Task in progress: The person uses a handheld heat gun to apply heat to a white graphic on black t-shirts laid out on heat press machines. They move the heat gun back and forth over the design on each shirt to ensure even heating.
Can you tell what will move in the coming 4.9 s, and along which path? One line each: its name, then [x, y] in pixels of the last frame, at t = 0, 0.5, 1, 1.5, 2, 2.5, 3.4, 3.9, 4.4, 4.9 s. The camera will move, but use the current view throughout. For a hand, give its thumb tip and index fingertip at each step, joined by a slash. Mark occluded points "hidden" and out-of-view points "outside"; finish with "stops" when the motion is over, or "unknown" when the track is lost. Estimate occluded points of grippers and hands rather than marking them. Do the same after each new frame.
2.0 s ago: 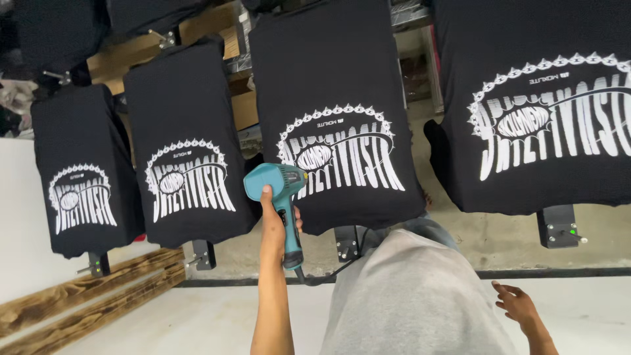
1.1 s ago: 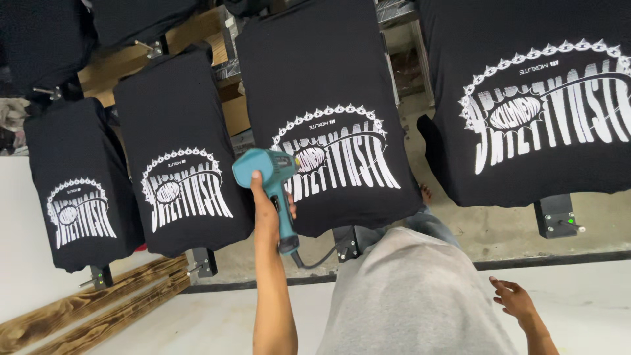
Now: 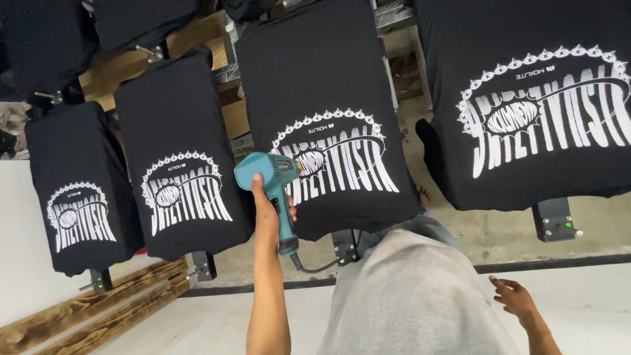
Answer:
teal heat gun: [272, 180] [269, 154] [282, 200] [293, 212] [273, 162] [281, 201] [277, 167] [298, 173] [306, 206] [292, 161]
left hand: [256, 181]/[293, 208] [250, 153]/[287, 175] [269, 202]/[301, 232] [277, 214]/[309, 243] [253, 162]/[292, 184] [264, 205]/[302, 228] [258, 169]/[297, 183] [281, 174]/[316, 203] [290, 206]/[323, 239] [271, 160]/[309, 176]

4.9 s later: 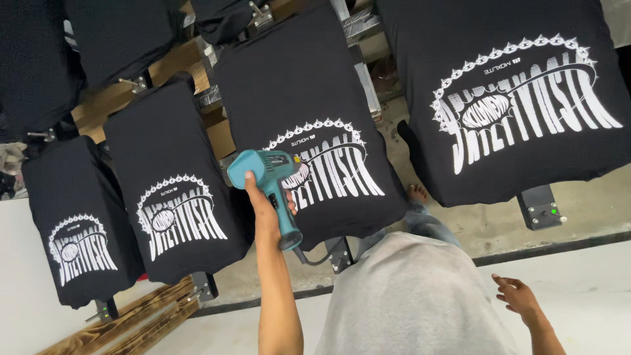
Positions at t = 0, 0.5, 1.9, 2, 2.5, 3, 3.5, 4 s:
teal heat gun: [268, 177] [280, 195] [283, 170] [290, 177] [296, 216] [287, 164] [308, 209] [309, 166]
left hand: [247, 179]/[287, 190] [264, 196]/[301, 222] [263, 170]/[304, 177] [271, 178]/[308, 200] [285, 216]/[314, 250] [270, 164]/[303, 188] [299, 208]/[322, 247] [302, 166]/[325, 196]

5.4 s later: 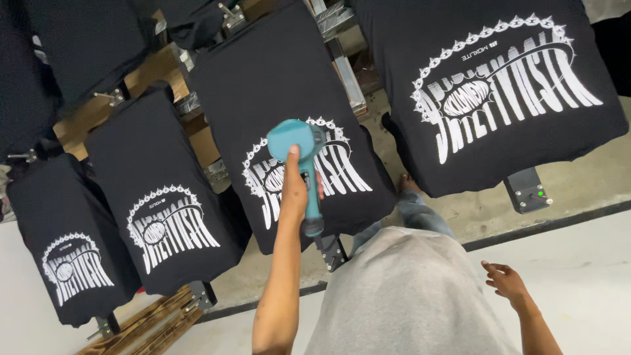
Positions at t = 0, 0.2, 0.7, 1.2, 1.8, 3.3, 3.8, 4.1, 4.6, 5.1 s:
teal heat gun: [301, 151] [322, 170] [336, 213] [320, 191] [310, 142] [202, 191] [231, 151] [265, 135] [308, 140] [247, 137]
left hand: [294, 152]/[321, 184] [308, 173]/[339, 209] [334, 211]/[347, 254] [321, 189]/[329, 226] [308, 143]/[322, 159] [183, 196]/[226, 200] [217, 154]/[256, 166] [255, 137]/[288, 161] [304, 140]/[323, 168] [234, 139]/[269, 157]
right hand: [484, 266]/[490, 273] [487, 264]/[494, 269] [488, 256]/[491, 264] [486, 273]/[490, 277] [495, 273]/[502, 280] [475, 245]/[487, 250] [475, 246]/[484, 252] [475, 250]/[483, 255] [473, 257]/[479, 263] [479, 253]/[485, 260]

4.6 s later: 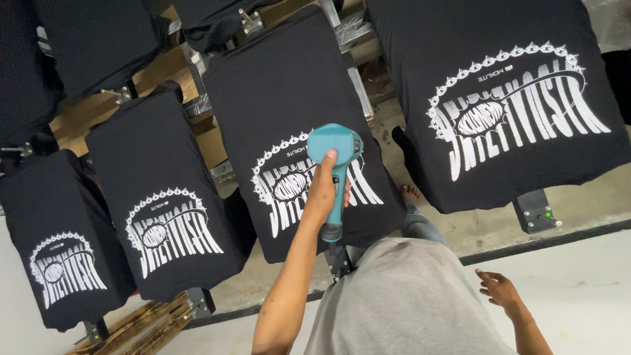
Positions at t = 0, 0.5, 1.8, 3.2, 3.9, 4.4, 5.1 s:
teal heat gun: [335, 156] [271, 149] [243, 203] [257, 240] [191, 217] [188, 222] [204, 206]
left hand: [332, 156]/[349, 184] [259, 151]/[291, 170] [227, 207]/[263, 215] [157, 336]/[163, 337] [156, 326]/[176, 314] [149, 327]/[173, 314] [158, 341]/[182, 322]
right hand: [479, 275]/[484, 281] [484, 271]/[489, 278] [481, 270]/[487, 278] [260, 261]/[268, 243] [192, 211]/[201, 230] [180, 221]/[200, 227] [198, 200]/[214, 215]

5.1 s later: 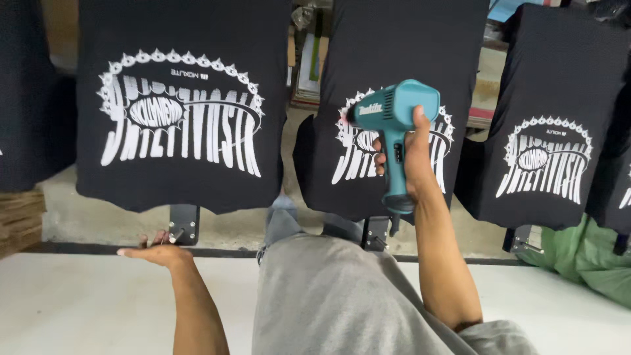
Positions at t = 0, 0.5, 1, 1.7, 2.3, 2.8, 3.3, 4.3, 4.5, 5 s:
teal heat gun: [394, 118] [399, 136] [395, 158] [371, 183] [369, 193] [369, 196] [389, 189] [380, 126] [385, 123] [394, 127]
left hand: [121, 259]/[147, 241] [235, 264]/[232, 278] [227, 252]/[224, 256] [228, 269]/[228, 276] [224, 259]/[225, 262] [224, 263]/[224, 267] [225, 252]/[224, 256] [219, 263]/[222, 259] [218, 271]/[220, 266] [219, 264]/[220, 268]
right hand: [425, 110]/[376, 133] [423, 130]/[379, 153] [416, 154]/[376, 173] [397, 176]/[357, 193] [392, 189]/[356, 203] [396, 192]/[357, 203] [420, 186]/[376, 198] [407, 121]/[363, 141] [412, 119]/[366, 136] [423, 120]/[378, 138]

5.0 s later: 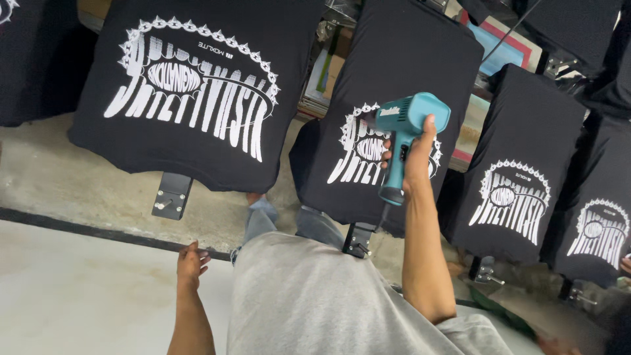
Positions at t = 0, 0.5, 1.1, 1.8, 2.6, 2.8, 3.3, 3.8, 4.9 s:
teal heat gun: [407, 124] [407, 135] [407, 148] [398, 176] [392, 186] [396, 186] [408, 164] [424, 132] [422, 160]
right hand: [436, 120]/[389, 135] [439, 128]/[393, 150] [436, 142]/[386, 162] [422, 170]/[380, 190] [419, 183]/[373, 194] [423, 185]/[378, 194] [441, 164]/[388, 173] [455, 131]/[401, 140] [452, 161]/[401, 175]

